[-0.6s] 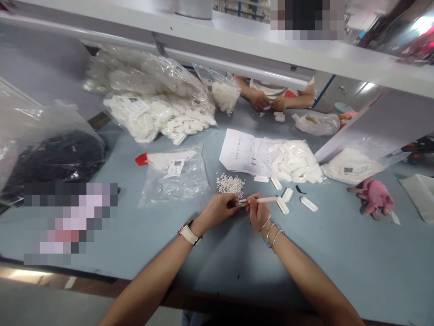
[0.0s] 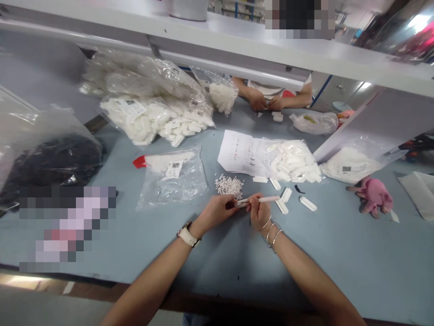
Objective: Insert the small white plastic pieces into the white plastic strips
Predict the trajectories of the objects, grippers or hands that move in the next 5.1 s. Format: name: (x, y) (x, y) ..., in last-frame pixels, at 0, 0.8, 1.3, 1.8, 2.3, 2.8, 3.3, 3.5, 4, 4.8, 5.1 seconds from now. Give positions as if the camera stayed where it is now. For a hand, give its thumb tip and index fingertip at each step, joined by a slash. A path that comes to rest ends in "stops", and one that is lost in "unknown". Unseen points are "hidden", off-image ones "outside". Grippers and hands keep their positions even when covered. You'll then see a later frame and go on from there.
white-handled pick tool: (267, 199) (263, 199) (249, 209) (261, 204) (258, 202) (261, 204) (260, 202) (261, 202) (260, 201) (263, 204) (260, 202)
right hand: (252, 197)/(247, 203) (248, 198)/(245, 203) (239, 205)/(237, 207) (247, 201)/(242, 204) stops

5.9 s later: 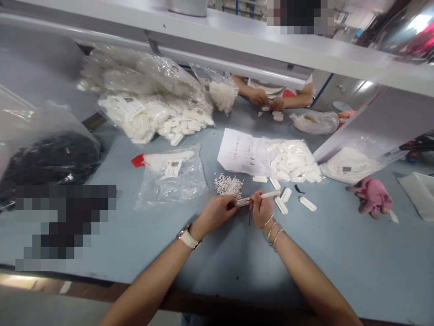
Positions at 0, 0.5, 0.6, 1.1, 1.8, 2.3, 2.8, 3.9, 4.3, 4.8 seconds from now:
white-handled pick tool: (268, 195) (260, 199) (270, 197) (264, 201) (304, 194) (315, 210) (274, 216) (271, 227) (270, 231) (267, 232)
white perforated plastic strip: (242, 202) (241, 202) (243, 202) (244, 204) (300, 187) (311, 204) stops
white perforated plastic strip: (286, 195) (286, 195) (286, 195) (286, 195) (286, 195) (286, 195) (262, 197) (250, 209) (252, 213) (249, 215)
white perforated plastic strip: (281, 206) (281, 206) (281, 206) (281, 206) (281, 206) (281, 206) (271, 209) (275, 204) stops
left hand: (235, 207)/(233, 210) (235, 207)/(233, 209) (235, 207)/(234, 209) (237, 208)/(235, 209) (236, 203)/(238, 202) (238, 208)/(241, 208) (239, 209)/(241, 208) (247, 212)/(242, 210) (251, 215)/(250, 214) (248, 207)/(244, 218)
right hand: (256, 193)/(250, 202) (249, 197)/(246, 201) (257, 194)/(251, 199) (261, 189)/(255, 187) (298, 182)/(302, 188) (306, 200)/(312, 205) (265, 212)/(269, 208) unknown

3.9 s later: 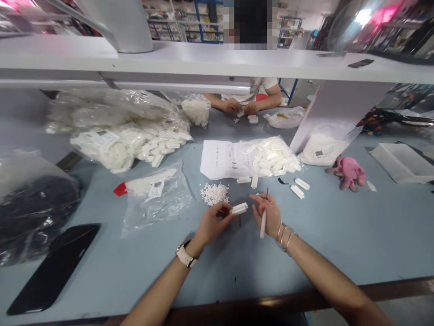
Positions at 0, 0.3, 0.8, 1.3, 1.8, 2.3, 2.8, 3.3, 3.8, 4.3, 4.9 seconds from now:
white-handled pick tool: (261, 222) (260, 226) (258, 227) (254, 228) (241, 223) (246, 226) (248, 230) (248, 227) (247, 227) (248, 228) (248, 231)
white perforated plastic strip: (239, 209) (240, 213) (238, 215) (233, 214) (225, 213) (234, 215) (234, 221) (234, 217) stops
left hand: (235, 213)/(231, 212) (237, 215)/(239, 214) (234, 208)/(234, 219) (215, 200)/(215, 207) (220, 210)/(222, 212) (212, 206)/(214, 208) (214, 206)/(214, 209) (213, 209)/(214, 212) (224, 212)/(230, 215) (227, 217)/(231, 215) (225, 217)/(228, 211)

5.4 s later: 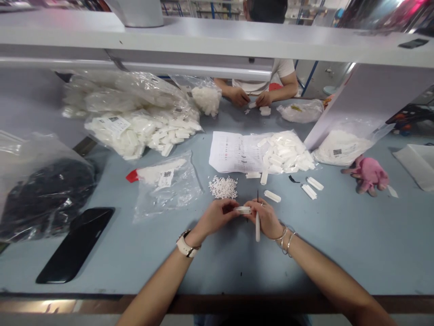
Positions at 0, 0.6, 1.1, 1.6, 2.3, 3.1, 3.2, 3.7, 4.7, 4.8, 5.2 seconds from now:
white-handled pick tool: (258, 224) (258, 215) (243, 202) (256, 210) (255, 221) (251, 227) (251, 228) (250, 230) (256, 217) (258, 210) (254, 211)
left hand: (240, 213)/(240, 209) (238, 218)/(236, 218) (234, 216)/(230, 217) (233, 212)/(230, 214) (235, 213)/(233, 212) (237, 216)/(234, 214) (237, 216)/(234, 214) stops
right hand: (244, 211)/(243, 212) (249, 206)/(254, 210) (236, 196)/(241, 198) (248, 202)/(253, 205) (242, 210)/(252, 214) (241, 211)/(243, 220) (241, 212)/(243, 221) (243, 215)/(242, 224) (250, 204)/(248, 209) (252, 199)/(253, 205) (250, 199)/(251, 203)

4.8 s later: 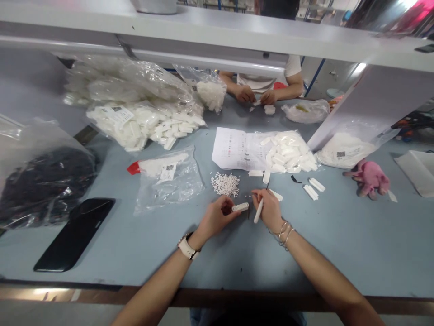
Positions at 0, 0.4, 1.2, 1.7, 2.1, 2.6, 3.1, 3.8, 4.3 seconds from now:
white-handled pick tool: (259, 208) (255, 209) (257, 216) (255, 219) (255, 226) (257, 209) (259, 213) (256, 217) (253, 214)
right hand: (254, 197)/(255, 203) (252, 197)/(252, 201) (242, 204)/(253, 209) (240, 206)/(251, 213) (245, 210)/(237, 210) (250, 196)/(253, 203) (246, 202)/(256, 206) (246, 205)/(253, 209) (243, 204)/(249, 209)

